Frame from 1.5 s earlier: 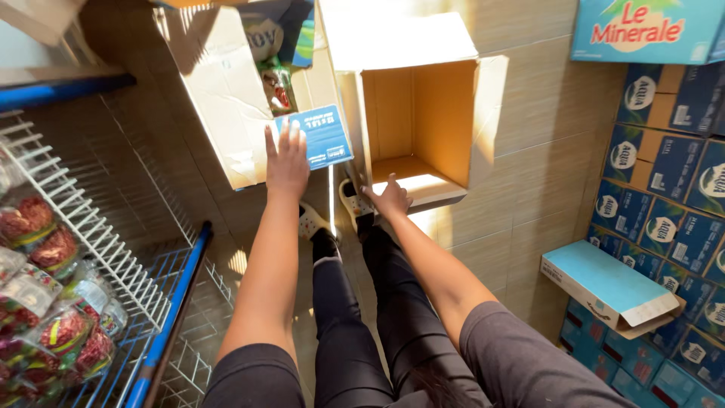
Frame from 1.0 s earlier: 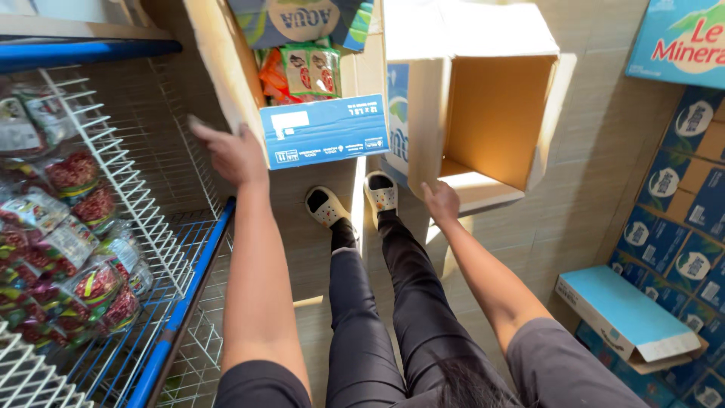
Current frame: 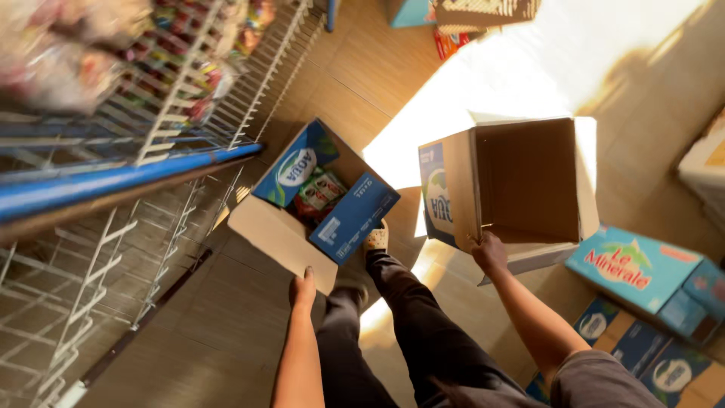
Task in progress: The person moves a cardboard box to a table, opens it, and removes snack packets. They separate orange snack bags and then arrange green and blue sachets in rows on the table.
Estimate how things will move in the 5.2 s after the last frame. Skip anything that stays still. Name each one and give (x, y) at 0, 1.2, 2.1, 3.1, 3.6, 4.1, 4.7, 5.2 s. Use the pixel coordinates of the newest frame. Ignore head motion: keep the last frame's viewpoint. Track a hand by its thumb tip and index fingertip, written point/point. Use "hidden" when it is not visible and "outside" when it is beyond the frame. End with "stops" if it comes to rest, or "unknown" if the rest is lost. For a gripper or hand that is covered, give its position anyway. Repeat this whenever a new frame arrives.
blue Aqua cardboard box with sachets: (317, 202) (371, 222) (476, 172) (486, 253) (323, 199) (268, 276) stops
empty Aqua cardboard box: (510, 187) (690, 85) stops
left hand: (310, 264)/(309, 268) (377, 281)/(380, 285) (481, 389)/(480, 381) outside outside outside (289, 360)/(285, 344) outside
right hand: (468, 234)/(477, 238) (403, 272)/(402, 258) (476, 227)/(489, 215) (446, 251)/(455, 252) (297, 190)/(301, 195) (267, 229)/(250, 236) unknown

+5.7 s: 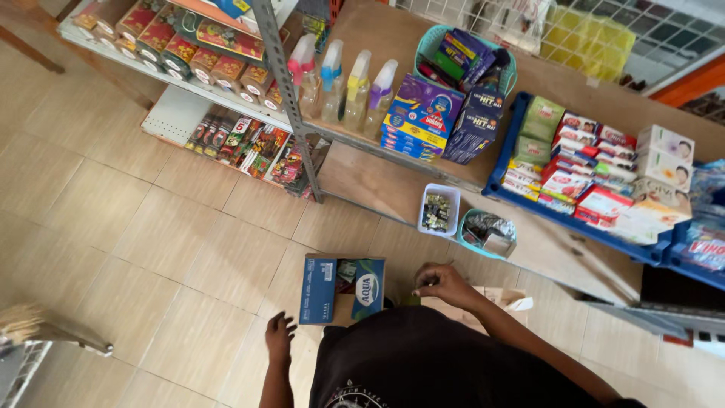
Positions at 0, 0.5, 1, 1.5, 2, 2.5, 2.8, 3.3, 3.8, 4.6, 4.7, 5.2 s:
blue Aqua cardboard box with sachets: (342, 289) (342, 289) (342, 289) (342, 289) (342, 289) (342, 289) (342, 289) (342, 289) (309, 279) (313, 302) (323, 306) (337, 315)
left hand: (282, 311)/(284, 304) (333, 335)/(332, 327) (314, 348)/(313, 339) (319, 322)/(319, 314) (335, 308)/(336, 301) (318, 309)/(316, 302) (329, 331)/(325, 327) (335, 346)/(330, 345) (320, 322)/(301, 335) (329, 327)/(309, 343) (336, 328)/(312, 344) (381, 333)/(356, 332)
right hand: (415, 295)/(418, 289) (414, 325)/(407, 286) (427, 337)/(421, 301) (433, 318)/(430, 287) (435, 314)/(435, 283) (414, 287)/(398, 264) (376, 295)/(358, 282) (342, 305)/(327, 299) (328, 311)/(313, 304) (343, 318)/(327, 311) (361, 319)/(341, 308) (406, 322)/(394, 316)

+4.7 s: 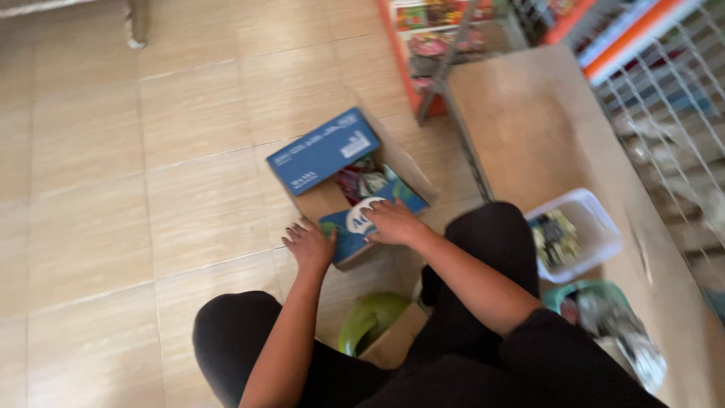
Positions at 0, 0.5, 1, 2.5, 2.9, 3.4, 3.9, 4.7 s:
left hand: (333, 227)/(295, 212) (368, 286)/(347, 251) (365, 277)/(342, 244) (353, 256)/(343, 246) (357, 251)/(341, 229) (364, 232)/(356, 217) (323, 224)/(320, 214) (306, 228)/(282, 222)
right hand: (369, 241)/(362, 208) (427, 295)/(424, 267) (409, 300)/(400, 270) (385, 212)/(385, 212) (382, 246)/(384, 245) (389, 194)/(403, 152) (398, 183)/(410, 145) (395, 178)/(414, 147)

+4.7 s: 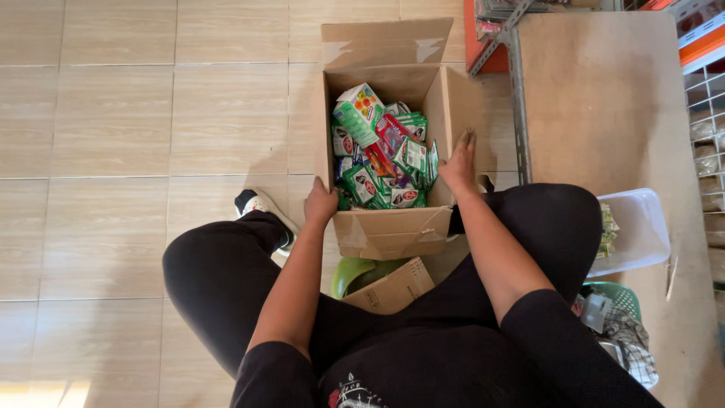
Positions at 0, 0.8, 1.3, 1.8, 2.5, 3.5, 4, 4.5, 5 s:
blue Aqua cardboard box with sachets: (385, 153) (386, 151) (385, 148) (396, 151) (397, 144) (376, 181) stops
green and white carton of orange packets: (372, 127) (372, 127) (372, 127) (372, 127) (377, 134) (403, 162) (393, 169) (395, 185) (414, 213)
left hand: (336, 186)/(314, 174) (335, 203)/(315, 185) (381, 183)/(364, 156) (380, 164)/(359, 142) (362, 151)/(341, 138) (376, 131)/(404, 138) (352, 156)/(390, 144) (373, 187)/(401, 177) (331, 174)/(365, 179)
right hand: (440, 157)/(470, 128) (437, 173)/(445, 165) (396, 112)/(393, 70) (398, 90)/(406, 85) (379, 154)/(392, 110) (382, 141)/(396, 121) (426, 254)/(485, 162) (399, 250)/(464, 210) (477, 284)/(520, 212)

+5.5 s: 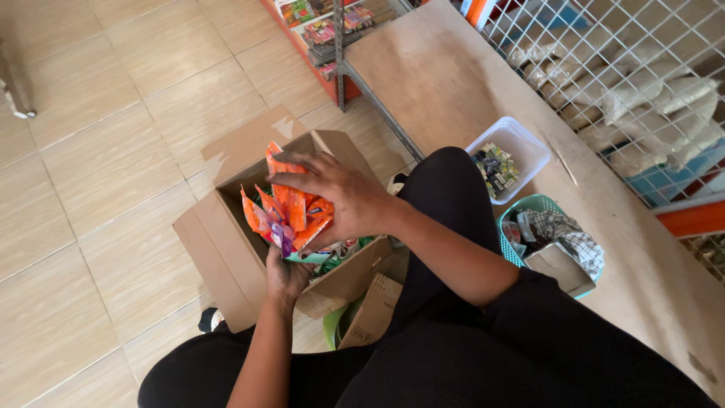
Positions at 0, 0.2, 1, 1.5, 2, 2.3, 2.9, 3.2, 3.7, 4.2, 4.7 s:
green and white carton of orange packets: (292, 213) (291, 206) (333, 141) (323, 125) (375, 19) (375, 20) (357, 33) (353, 27) (359, 30) stops
left hand: (279, 235)/(297, 220) (268, 234)/(287, 220) (300, 208)/(294, 192) (285, 210)/(281, 200) (277, 232)/(284, 227) (280, 250)/(286, 249) (285, 253)/(288, 256) (288, 252)/(292, 251) (283, 226)/(259, 214) (273, 215)/(247, 208) (302, 252)/(284, 239)
right hand: (305, 254)/(272, 176) (325, 233)/(326, 135) (325, 196)/(321, 168) (335, 181)/(324, 150) (375, 63)/(385, 30) (367, 62)/(372, 35) (357, 53)/(360, 33) (355, 49)/(359, 25) (390, 78)/(396, 43) (357, 174)/(356, 142) (325, 269)/(313, 231)

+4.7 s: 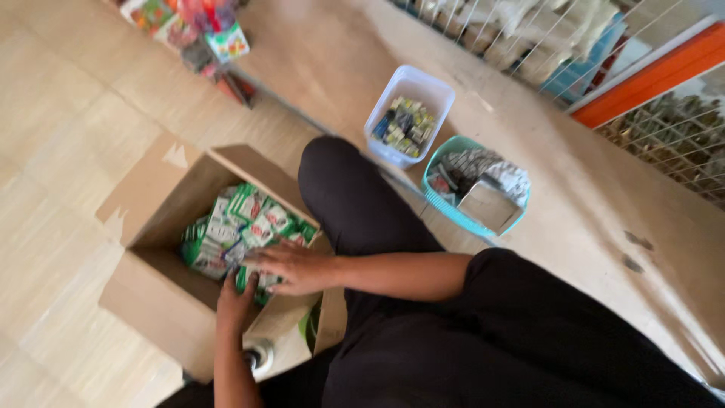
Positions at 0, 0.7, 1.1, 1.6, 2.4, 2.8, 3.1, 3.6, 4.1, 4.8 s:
blue Aqua cardboard box with sachets: (221, 244) (221, 244) (221, 244) (221, 244) (221, 244) (221, 244) (221, 244) (228, 238) (217, 250) (245, 268)
left hand: (253, 279)/(232, 272) (271, 290)/(241, 274) (246, 306)/(253, 264) (188, 305)/(193, 280) (209, 293)/(208, 281) (196, 383)/outside (244, 374)/(180, 404) (261, 294)/(245, 289) (267, 307)/(272, 310) (233, 279)/(211, 257)
right hand: (272, 293)/(243, 265) (275, 262)/(266, 245) (268, 367)/(222, 340) (369, 145)/(370, 124) (383, 173)/(401, 148) (209, 338)/(161, 310) (262, 321)/(223, 294) (299, 280)/(290, 265) (292, 283)/(293, 274) (299, 291)/(288, 266)

